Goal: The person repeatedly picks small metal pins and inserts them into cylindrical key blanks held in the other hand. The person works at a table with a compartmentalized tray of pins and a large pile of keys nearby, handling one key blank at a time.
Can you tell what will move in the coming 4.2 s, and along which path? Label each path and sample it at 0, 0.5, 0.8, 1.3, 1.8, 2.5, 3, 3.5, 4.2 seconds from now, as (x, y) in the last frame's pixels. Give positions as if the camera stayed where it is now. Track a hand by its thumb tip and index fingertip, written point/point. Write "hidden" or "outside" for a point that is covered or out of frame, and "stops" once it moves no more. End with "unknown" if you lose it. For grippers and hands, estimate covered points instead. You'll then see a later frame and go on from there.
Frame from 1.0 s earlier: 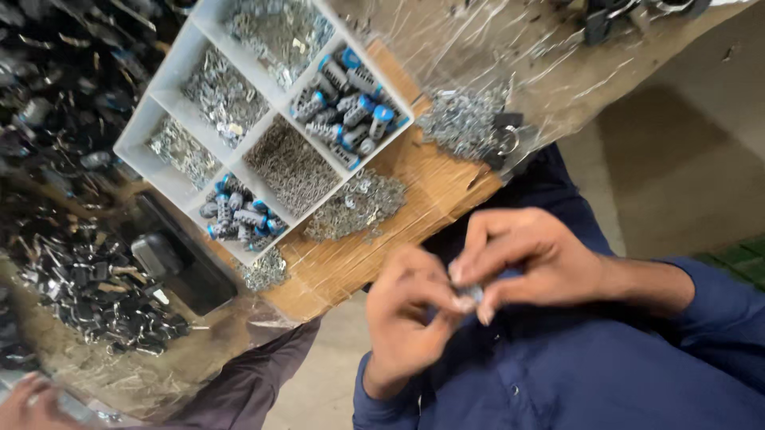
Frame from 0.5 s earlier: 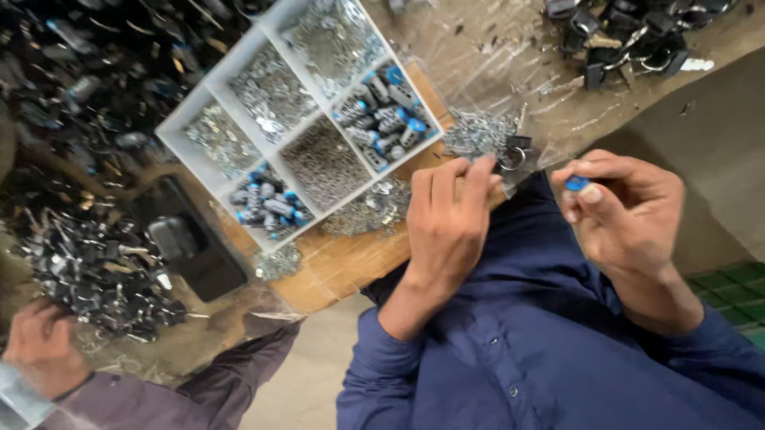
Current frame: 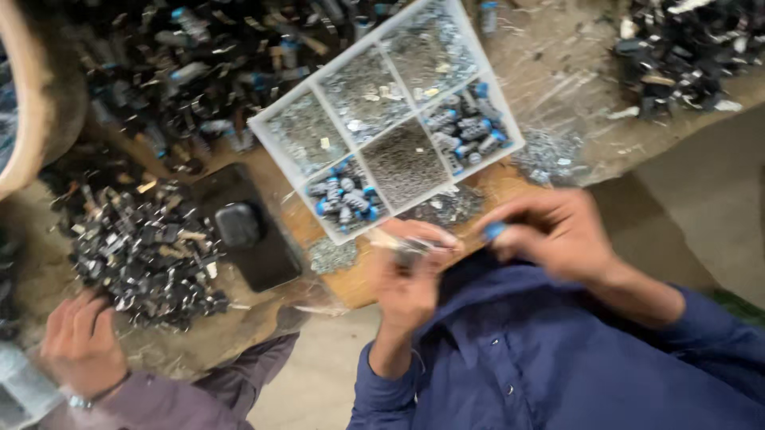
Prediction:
grey lock cylinder with blue cap: (494, 231) (478, 280) hidden hidden hidden hidden hidden hidden hidden
black-headed keys on a ring: (406, 251) (433, 316) hidden hidden hidden hidden hidden hidden hidden
left hand: (437, 251)/(429, 245) (459, 294)/(454, 280) (351, 248)/(318, 223) (412, 172)/(401, 169) (403, 162)/(397, 154) (407, 163)/(395, 158) (406, 159)/(400, 154) (408, 164)/(396, 158) (406, 153)/(397, 144)
right hand: (505, 234)/(493, 225) (485, 276)/(480, 264) (472, 214)/(459, 172) (494, 114)/(453, 104) (439, 171)/(429, 132) (432, 167)/(428, 135) (433, 160)/(430, 131) (425, 163)/(425, 143) (436, 157)/(430, 124)

